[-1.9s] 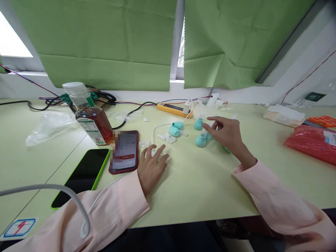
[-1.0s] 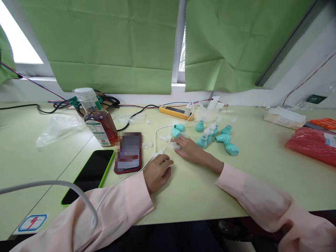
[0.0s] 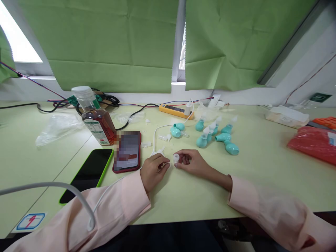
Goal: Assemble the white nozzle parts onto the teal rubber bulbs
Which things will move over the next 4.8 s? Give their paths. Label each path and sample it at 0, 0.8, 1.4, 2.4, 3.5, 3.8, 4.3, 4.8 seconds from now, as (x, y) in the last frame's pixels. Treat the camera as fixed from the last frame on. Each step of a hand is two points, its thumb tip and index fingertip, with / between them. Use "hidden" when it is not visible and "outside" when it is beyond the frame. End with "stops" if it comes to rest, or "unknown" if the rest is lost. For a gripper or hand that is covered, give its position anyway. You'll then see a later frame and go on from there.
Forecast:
teal rubber bulb: (175, 132) (175, 132) (175, 132) (174, 133) (176, 138) stops
teal rubber bulb: (180, 127) (180, 127) (180, 127) (178, 127) (171, 129) stops
clear plastic connector: (176, 158) (173, 163) (182, 190) (176, 174) (173, 172) (173, 171) (170, 163) (174, 166)
left hand: (169, 163)/(171, 163) (173, 168)/(171, 161) (182, 190)/(184, 186) (173, 177)/(176, 170) (171, 175)/(174, 169) (170, 173)/(174, 167) (174, 166)/(174, 157) (180, 173)/(174, 157)
right hand: (176, 164)/(174, 159) (176, 170)/(174, 166) (171, 145)/(166, 139) (175, 138)/(174, 131) (173, 140)/(171, 139) (166, 149)/(163, 149) (177, 154)/(176, 154) (180, 164)/(177, 163)

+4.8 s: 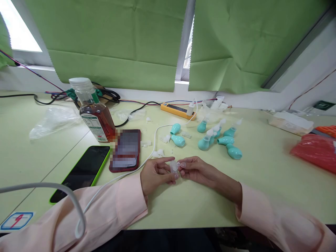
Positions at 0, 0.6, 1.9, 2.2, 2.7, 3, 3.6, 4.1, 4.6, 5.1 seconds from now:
teal rubber bulb: (178, 141) (178, 141) (178, 141) (178, 141) (178, 141) (178, 141) (178, 141) (178, 141) (180, 143) (189, 161)
clear plastic connector: (174, 168) (173, 169) (174, 167) (175, 168) (175, 169) (176, 170) (176, 168) (172, 164) (169, 165) (165, 163)
left hand: (181, 177)/(175, 158) (181, 178)/(176, 161) (182, 178)/(176, 159) (181, 180)/(177, 162) (182, 178)/(179, 164) (182, 177)/(182, 166) (178, 177)/(179, 160) (174, 167)/(172, 153) (174, 170)/(174, 164) (169, 164)/(171, 162)
right hand: (181, 166)/(178, 166) (179, 173)/(177, 171) (180, 168)/(175, 157) (176, 176)/(174, 176) (177, 178)/(169, 169) (178, 179)/(169, 170) (179, 178)/(170, 168) (183, 156)/(185, 133) (183, 152)/(179, 151) (194, 169)/(188, 156)

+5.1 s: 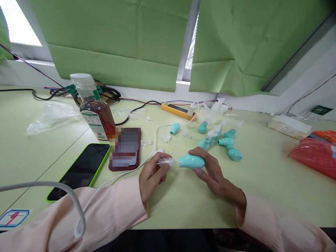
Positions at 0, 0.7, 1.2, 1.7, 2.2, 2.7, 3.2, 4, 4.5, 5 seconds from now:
teal rubber bulb: (192, 162) (193, 167) (193, 170) (191, 169) (189, 172) (188, 176) (182, 173) (158, 171) (162, 172) (164, 177)
clear plastic connector: (166, 162) (174, 168) (173, 169) (172, 171) (174, 177) (177, 176) (170, 165) (168, 158) (176, 168) (177, 173)
white nozzle tip: (161, 150) (161, 150) (161, 150) (161, 150) (161, 150) (161, 150) (161, 150) (174, 159) (184, 165) (186, 172)
left hand: (170, 163)/(172, 162) (178, 171)/(177, 166) (178, 173)/(171, 166) (181, 178)/(172, 171) (177, 182)/(175, 181) (176, 181)/(183, 183) (174, 172)/(172, 168) (170, 162)/(169, 161) (177, 173)/(175, 168) (180, 179)/(179, 178)
right hand: (195, 169)/(190, 156) (192, 173)/(188, 163) (189, 178)/(187, 165) (185, 172)/(184, 166) (185, 165)/(184, 170) (183, 165)/(186, 176) (188, 155)/(177, 164) (170, 158)/(167, 155) (189, 166)/(182, 160) (191, 177)/(182, 169)

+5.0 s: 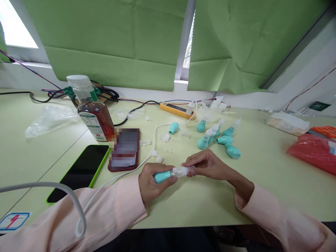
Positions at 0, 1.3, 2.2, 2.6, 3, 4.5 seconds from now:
teal rubber bulb: (162, 176) (162, 177) (221, 144) stops
clear plastic connector: (176, 172) (175, 171) (227, 137) stops
clear plastic connector: (166, 139) (166, 139) (166, 139) (166, 139) (166, 139) (156, 146)
white nozzle tip: (184, 171) (185, 169) (231, 133) stops
left hand: (179, 178)/(178, 177) (179, 177)/(177, 175) (157, 162)/(155, 153) (161, 159)/(161, 158) (164, 163)/(163, 161) (159, 148)/(154, 143)
right hand: (190, 176)/(181, 168) (185, 174)/(179, 165) (229, 130)/(233, 137) (216, 131)/(213, 126) (163, 142)/(165, 135) (173, 153)/(169, 146)

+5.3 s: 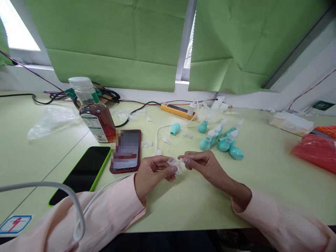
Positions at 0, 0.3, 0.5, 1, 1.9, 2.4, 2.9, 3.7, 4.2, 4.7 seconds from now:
teal rubber bulb: (175, 129) (175, 129) (175, 129) (175, 129) (174, 129) (196, 158) (192, 174) (192, 185) (192, 181) (189, 183)
clear plastic connector: (174, 166) (175, 166) (175, 166) (175, 169) (173, 165) (172, 163) (171, 170) (173, 184) (172, 181) (170, 177)
left hand: (178, 168)/(176, 162) (179, 168)/(177, 159) (178, 168)/(178, 156) (181, 172)/(184, 162) (179, 172)/(181, 166) (178, 169)/(172, 155) (178, 174)/(167, 171) (178, 188)/(168, 190) (181, 178)/(164, 189) (179, 173)/(166, 189)
right hand: (184, 161)/(176, 160) (182, 165)/(176, 161) (181, 169)/(177, 164) (182, 174)/(178, 171) (180, 132)/(172, 126) (190, 163)/(189, 154) (188, 179)/(183, 174) (182, 171)/(189, 185) (184, 184)/(182, 182) (181, 197)/(179, 177)

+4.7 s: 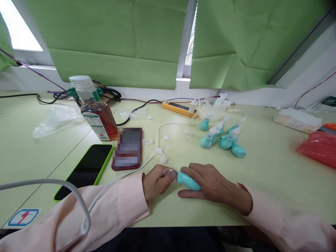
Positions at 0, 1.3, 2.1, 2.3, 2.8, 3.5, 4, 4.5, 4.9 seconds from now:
teal rubber bulb: (189, 181) (156, 158) (160, 170) (160, 170) (163, 172) (163, 177) (186, 149) (180, 129) (179, 129)
clear plastic connector: (171, 175) (148, 144) (176, 166) (176, 168) (178, 172) (177, 174) (197, 137) (183, 121) (182, 120)
white nozzle tip: (166, 138) (166, 138) (185, 164) (187, 165) (185, 170) (183, 172) (203, 130) (184, 115) (183, 115)
left hand: (179, 170)/(167, 186) (149, 141)/(153, 135) (176, 167)/(177, 164) (177, 171)/(177, 167) (178, 176)/(178, 170) (179, 176)/(182, 171) (166, 158)/(171, 147) (163, 158)/(165, 157) (170, 163)/(167, 164)
right hand: (181, 195)/(180, 175) (174, 143)/(173, 132) (192, 167)/(185, 163) (193, 169)/(184, 164) (195, 174)/(183, 170) (189, 176)/(180, 174) (202, 123)/(203, 131) (184, 114)/(187, 118) (187, 123)/(186, 123)

